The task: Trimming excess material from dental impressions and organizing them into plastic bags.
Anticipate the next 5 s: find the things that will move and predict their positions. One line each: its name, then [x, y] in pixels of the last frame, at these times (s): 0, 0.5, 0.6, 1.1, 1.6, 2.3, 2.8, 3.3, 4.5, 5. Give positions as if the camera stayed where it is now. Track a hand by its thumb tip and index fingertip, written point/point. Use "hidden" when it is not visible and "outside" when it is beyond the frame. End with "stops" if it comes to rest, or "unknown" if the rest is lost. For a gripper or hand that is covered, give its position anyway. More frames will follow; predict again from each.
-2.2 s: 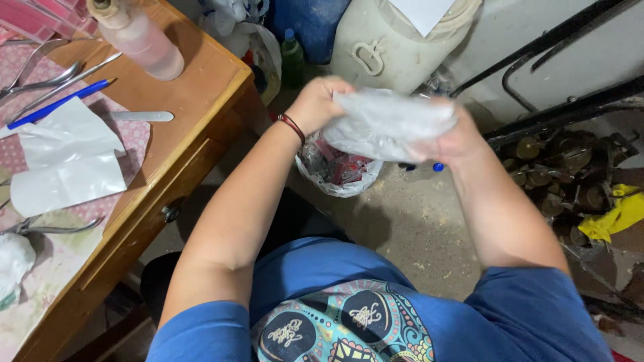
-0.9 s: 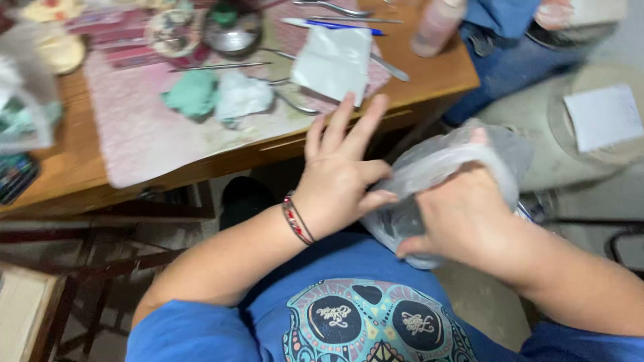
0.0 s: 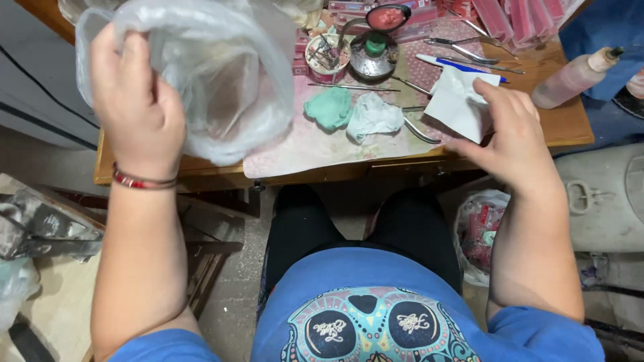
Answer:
clear plastic bag: [209, 80] [209, 80] [209, 80] [221, 63] [251, 71] [235, 82] [235, 82] [235, 82] hidden hidden
white paper note: [461, 101] [491, 72] [459, 77] [210, 75] [258, 87] [237, 90] [237, 90] [237, 90] hidden hidden
rounded green dental impression: [328, 108] [328, 108] [328, 108] [328, 108] [328, 108] [339, 114] [327, 114] [422, 97] [565, 235] [554, 233]
metal cutting pliers: [413, 119] [413, 119] [413, 119] [413, 119] [413, 119] [412, 117] [423, 119] [523, 158] [574, 264] [577, 261]
left hand: [148, 81]/[149, 37] [197, 109]/[202, 98] [224, 155]/[236, 146] [229, 119]/[232, 116] [265, 96]/[244, 83] [328, 121]/[337, 89] [320, 121]/[325, 82] [421, 103]/[411, 72] [561, 240]/[563, 229] [554, 233]/[559, 226]
right hand: [451, 147]/[475, 85] [491, 103]/[500, 80] [454, 114]/[465, 91] [241, 98]/[242, 90] [325, 115]/[317, 95] [424, 139]/[434, 131] [434, 155]/[441, 139] [513, 189]/[507, 183] [569, 297]/[564, 266] [573, 288]/[560, 269]

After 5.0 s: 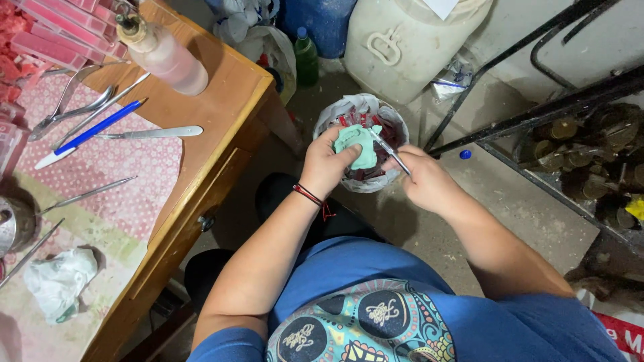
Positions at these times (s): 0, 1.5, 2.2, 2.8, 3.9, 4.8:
left hand: [357, 145]/[357, 134] [360, 142]/[349, 128] [361, 153]/[360, 135] [358, 153]/[362, 136] [357, 160]/[366, 144] [356, 155]/[354, 143]
right hand: [407, 174]/[387, 168] [400, 182]/[371, 162] [406, 178]/[381, 158] [409, 182]/[383, 165] [409, 183]/[390, 178] [414, 174]/[395, 156]

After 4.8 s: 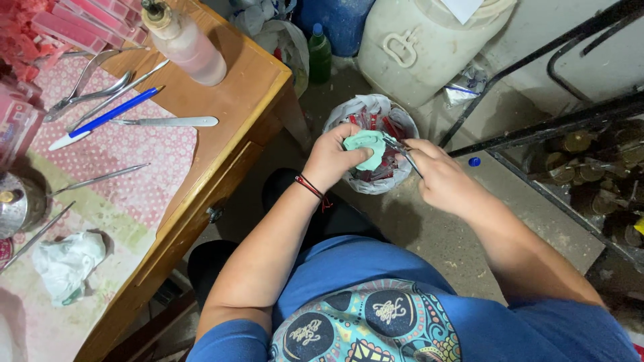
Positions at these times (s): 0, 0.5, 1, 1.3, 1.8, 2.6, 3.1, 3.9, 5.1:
rounded green dental impression: [365, 149] [368, 154] [368, 136] [367, 141] [364, 144] [365, 160] [373, 144] [379, 136] [377, 146]
metal cutting pliers: [402, 151] [400, 153] [403, 153] [400, 153] [396, 156] [393, 161] [404, 157] [411, 152] [404, 155]
left hand: [368, 154]/[367, 142] [368, 157]/[368, 147] [373, 144]/[370, 128] [369, 145]/[368, 132] [366, 149]/[365, 135] [369, 168]/[373, 156] [376, 152]/[375, 134] [379, 135]/[381, 121] [373, 145]/[374, 134]
right hand: [425, 177]/[406, 157] [426, 179]/[409, 168] [417, 185]/[388, 160] [420, 184]/[390, 162] [415, 181]/[398, 178] [414, 183]/[395, 176] [422, 185]/[396, 173] [422, 180]/[397, 156] [419, 181]/[401, 172]

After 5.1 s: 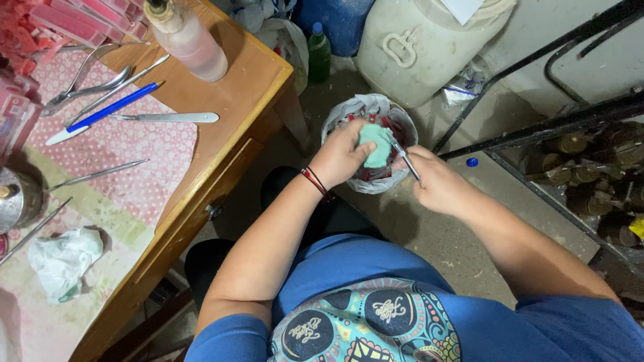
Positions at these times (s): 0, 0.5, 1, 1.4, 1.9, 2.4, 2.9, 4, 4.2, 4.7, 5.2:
rounded green dental impression: [375, 145] [374, 153] [375, 160] [368, 165] [369, 148] [377, 142] [397, 149] [378, 146] [375, 151] [371, 131] [384, 144]
metal cutting pliers: [402, 154] [400, 154] [396, 156] [394, 155] [403, 149] [406, 144] [418, 138] [440, 121] [445, 127] [425, 121] [418, 123]
left hand: [372, 144]/[372, 133] [372, 152]/[373, 143] [373, 160]/[370, 151] [368, 163]/[367, 156] [366, 145]/[367, 130] [374, 139]/[374, 125] [390, 149]/[397, 131] [381, 144]/[376, 118] [382, 156]/[381, 133] [372, 137]/[367, 110] [381, 157]/[382, 114]
right hand: [417, 180]/[399, 172] [417, 177]/[405, 175] [417, 181]/[403, 172] [423, 179]/[400, 167] [421, 169]/[408, 156] [428, 154]/[418, 129] [441, 147]/[431, 117] [387, 163]/[405, 146] [392, 159]/[403, 148] [403, 152]/[396, 145] [385, 153]/[389, 160]

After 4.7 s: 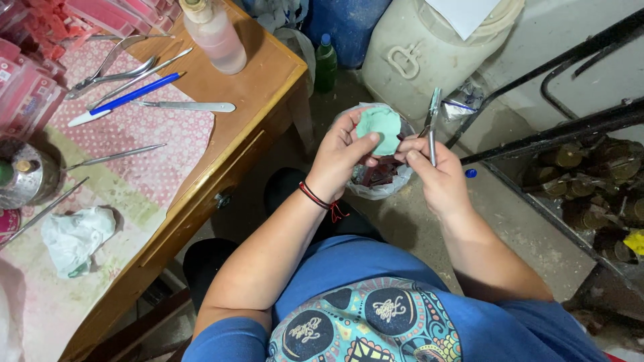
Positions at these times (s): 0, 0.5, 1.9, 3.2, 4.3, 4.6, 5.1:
rounded green dental impression: [379, 130] [391, 143] outside outside stops
metal cutting pliers: [431, 123] [424, 124] [369, 132] [149, 124] stops
crumpled white tissue: [77, 237] [77, 237] [77, 237] [88, 245] [120, 242] [111, 247] [97, 238]
U-shaped green dental impression: hidden hidden hidden [60, 268] [83, 263] [79, 265] [73, 270]
left hand: [381, 135]/[376, 110] [388, 155]/[391, 113] outside [26, 266]/[14, 258] [48, 261]/[59, 255] [47, 285]/[52, 251] [28, 282]/[34, 251]
right hand: [409, 151]/[402, 146] [392, 152]/[395, 158] [371, 171]/[364, 138] [74, 290]/[44, 255] [93, 223]/[80, 237] [102, 236]/[79, 236] [95, 252]/[77, 237]

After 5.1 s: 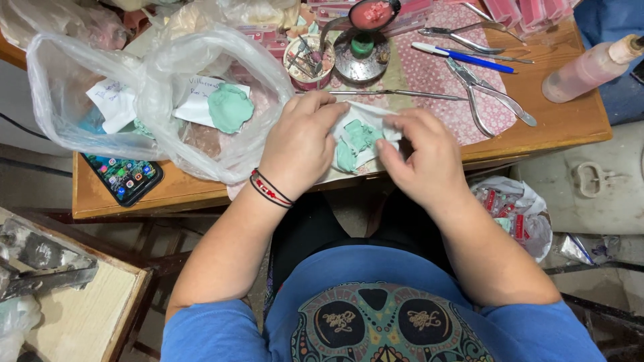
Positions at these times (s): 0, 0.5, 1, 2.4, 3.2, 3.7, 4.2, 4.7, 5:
crumpled white tissue: [364, 133] [374, 131] [378, 139] [374, 148] [374, 148] [375, 145] [370, 128] [373, 135] [373, 135]
U-shaped green dental impression: [356, 143] [363, 141] [360, 150] [372, 104] [373, 98] [370, 92] [355, 70] [358, 74] [359, 74]
left hand: [327, 128]/[347, 111] [336, 128]/[356, 110] [343, 141]/[355, 139] [340, 118]/[343, 94] [354, 124]/[379, 58] [356, 122]/[381, 56] [352, 96]/[329, 29] [351, 102]/[330, 33] [347, 101]/[326, 31]
right hand: [382, 143]/[385, 125] [400, 137]/[381, 114] [402, 143]/[399, 143] [389, 107]/[388, 104] [401, 115]/[391, 117] [370, 143]/[374, 127] [370, 135]/[380, 129] [397, 100]/[400, 96] [394, 105]/[399, 100]

